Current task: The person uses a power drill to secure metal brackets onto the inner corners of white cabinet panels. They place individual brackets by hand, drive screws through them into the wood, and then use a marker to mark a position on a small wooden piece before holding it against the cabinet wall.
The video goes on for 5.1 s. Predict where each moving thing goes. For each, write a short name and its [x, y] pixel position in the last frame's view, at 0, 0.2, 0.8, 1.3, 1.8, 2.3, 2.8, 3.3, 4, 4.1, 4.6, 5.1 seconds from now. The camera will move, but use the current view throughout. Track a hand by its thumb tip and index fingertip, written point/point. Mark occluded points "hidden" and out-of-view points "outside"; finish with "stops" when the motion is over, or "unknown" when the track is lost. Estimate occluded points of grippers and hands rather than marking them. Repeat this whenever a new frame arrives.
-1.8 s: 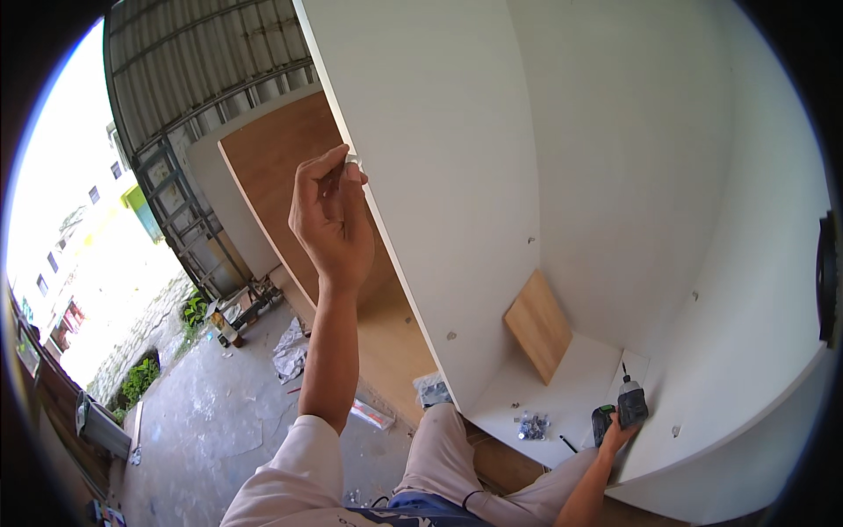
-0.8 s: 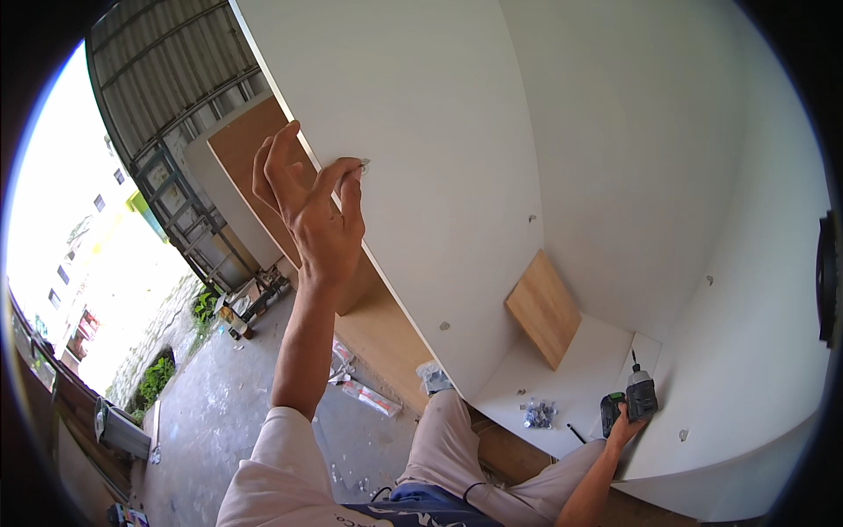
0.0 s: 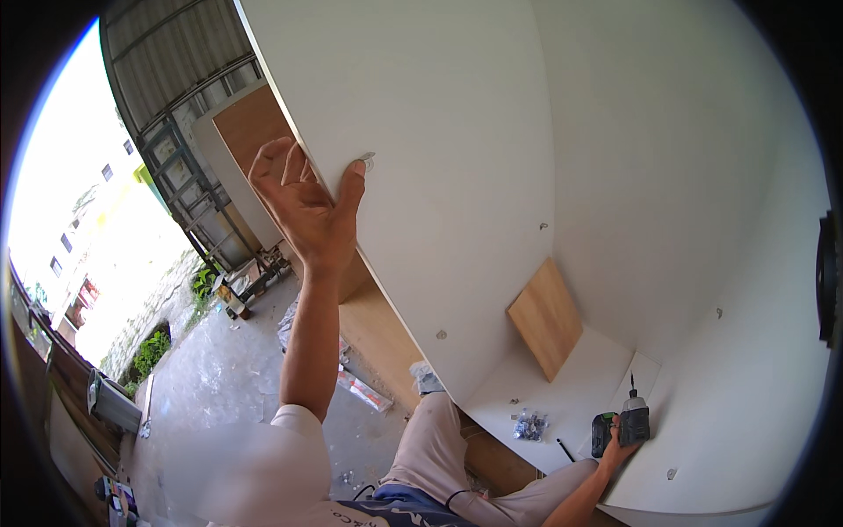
black and green cordless drill: [627, 424] [625, 423] [627, 409] [610, 336] [532, 258] [505, 237] [496, 231] stops
right hand: [615, 427]/[637, 417] [613, 427]/[632, 416] [612, 412]/[625, 396] [581, 355]/[586, 316] [507, 287]/[509, 272] [482, 267]/[483, 249] [478, 264]/[480, 257] [473, 264]/[475, 248] stops

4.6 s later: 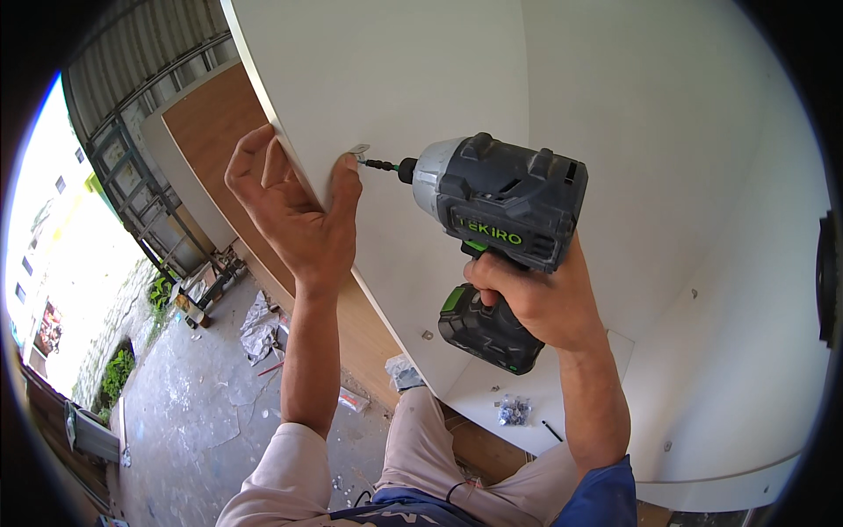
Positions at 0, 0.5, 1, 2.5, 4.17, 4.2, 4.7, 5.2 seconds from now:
black and green cordless drill: [499, 229] [498, 228] [499, 223] [486, 212] [575, 391] [575, 393] [571, 396] [582, 404]
left hand: [346, 154]/[265, 129] [348, 155]/[267, 129] [348, 155]/[264, 129] [347, 155]/[266, 128] [373, 139]/[359, 137] [371, 138]/[357, 136] [373, 132]/[360, 138] [373, 171]/[316, 124]
right hand: [483, 268]/[477, 245] [481, 266]/[477, 246] [480, 263]/[469, 226] [469, 253]/[466, 216] [558, 393]/[565, 376] [558, 395]/[565, 376] [555, 399]/[564, 380] [567, 405]/[580, 394]

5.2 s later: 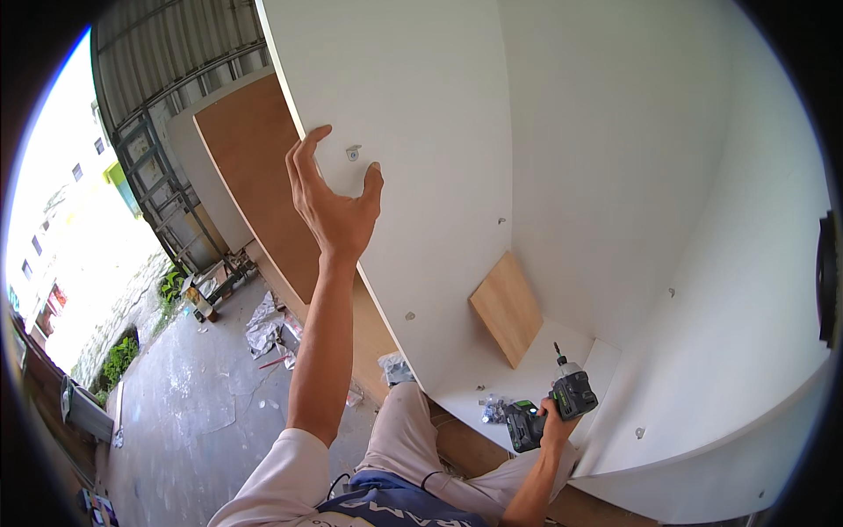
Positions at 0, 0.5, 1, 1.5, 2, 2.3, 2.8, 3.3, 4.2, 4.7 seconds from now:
black and green cordless drill: [560, 401] [582, 394] [596, 402] [593, 402] [593, 401] [590, 402] stops
left hand: [367, 167]/[327, 128] [404, 318]/[367, 300] [469, 393]/[477, 385] [491, 406]/[500, 398] [517, 407]/[523, 399] [496, 407]/[510, 402] [501, 412]/[505, 413] [496, 411]/[506, 411] [593, 348]/[597, 347] [594, 350]/[597, 348]
right hand: [545, 400]/[559, 391] [572, 388]/[580, 388] [585, 398]/[592, 397] [579, 400]/[586, 396] [579, 400]/[584, 397] [577, 401]/[582, 398] [574, 399]/[581, 396] [572, 397]/[580, 394] [570, 402]/[582, 400] [571, 403]/[586, 398]

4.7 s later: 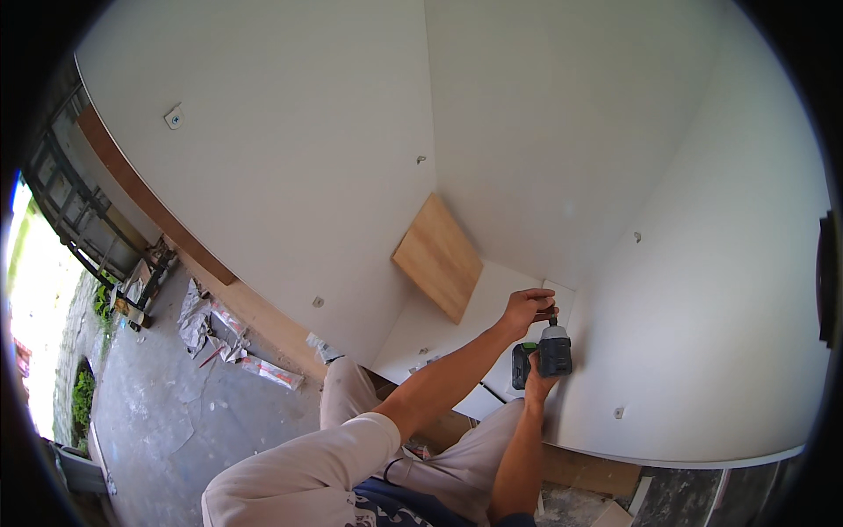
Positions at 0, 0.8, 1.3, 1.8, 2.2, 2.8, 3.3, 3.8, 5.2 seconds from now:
black and green cordless drill: [548, 356] [552, 356] [551, 355] [549, 350] [553, 346] [564, 352] [559, 366] [554, 363] [549, 318]
small metal angle bracket: [423, 350] [423, 348] [433, 320] [458, 199] [407, 207] [322, 188] [359, 142] [369, 55] [502, 103]
left hand: [551, 298]/[553, 294] [419, 356]/[427, 345] [431, 319]/[434, 313] [441, 194]/[444, 190] [395, 182]/[396, 175] [381, 194]/[380, 183] [371, 205]/[370, 190] [378, 114]/[378, 109] [400, 81]/[406, 80]
right hand: [530, 353]/[546, 346] [538, 354]/[546, 348] [535, 354]/[545, 350] [536, 347]/[546, 342] [536, 346]/[545, 340] [550, 353]/[559, 338] [543, 364]/[551, 356] [537, 360]/[545, 351] [527, 320]/[536, 304]

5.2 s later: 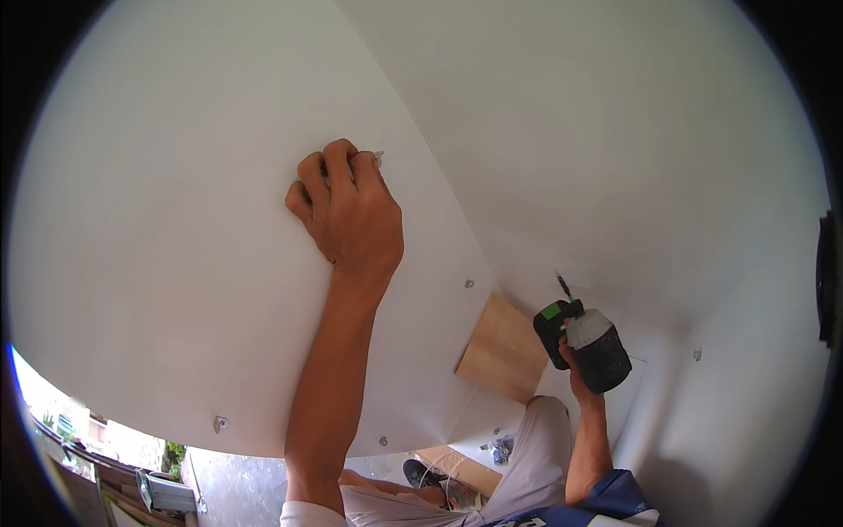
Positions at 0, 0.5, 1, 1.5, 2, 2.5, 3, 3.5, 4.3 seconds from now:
black and green cordless drill: [587, 345] [507, 213] [486, 190] [465, 184] [460, 184] stops
small metal angle bracket: [377, 158] [380, 145] [397, 154] [402, 159] stops
left hand: [369, 165]/[368, 164] [373, 148]/[372, 146] [391, 157]/[391, 155] [397, 162]/[396, 159] [400, 166]/[398, 165] unknown
right hand: [566, 351]/[572, 333] [483, 225]/[490, 216] [470, 204]/[474, 192] [456, 198]/[457, 189] stops

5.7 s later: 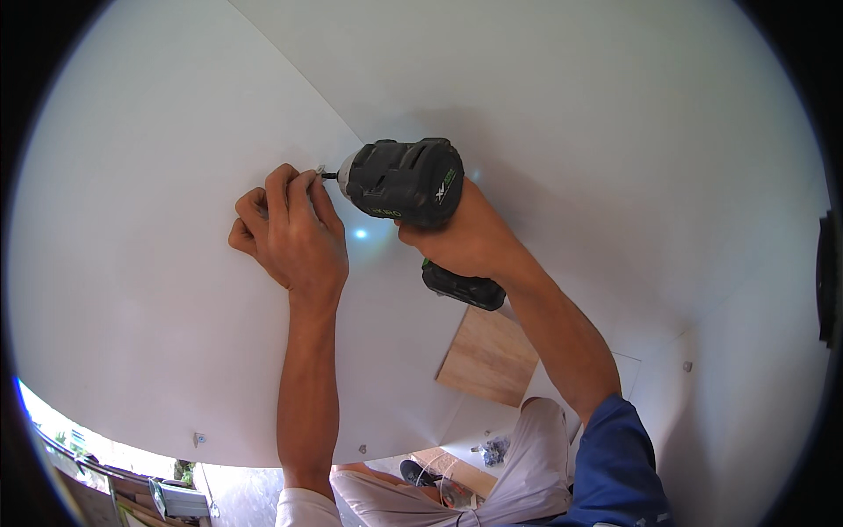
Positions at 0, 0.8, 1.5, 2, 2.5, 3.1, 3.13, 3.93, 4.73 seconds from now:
black and green cordless drill: [410, 196] [409, 198] [591, 341] [630, 391] [579, 389] [576, 398] [573, 399] [569, 394] [569, 394]
small metal angle bracket: [321, 173] [319, 174] [245, 242] stops
small metal angle bracket: hidden hidden [467, 452] [467, 452] [474, 451] [472, 437] [470, 437] [477, 428] [470, 418]
left hand: [315, 180]/[310, 178] [313, 185]/[309, 178] [380, 308]/[381, 287] [461, 452]/[462, 443] [479, 449]/[478, 445] [474, 438]/[474, 434] [473, 438]/[474, 433] [480, 424]/[481, 418] [473, 414]/[475, 411]
right hand: [407, 228]/[406, 210] [408, 232]/[410, 216] [544, 361]/[552, 331] [600, 389]/[615, 366] [554, 405]/[574, 385] [560, 419]/[582, 396] [560, 420]/[581, 397] [526, 436]/[528, 432] [627, 377]/[624, 371]

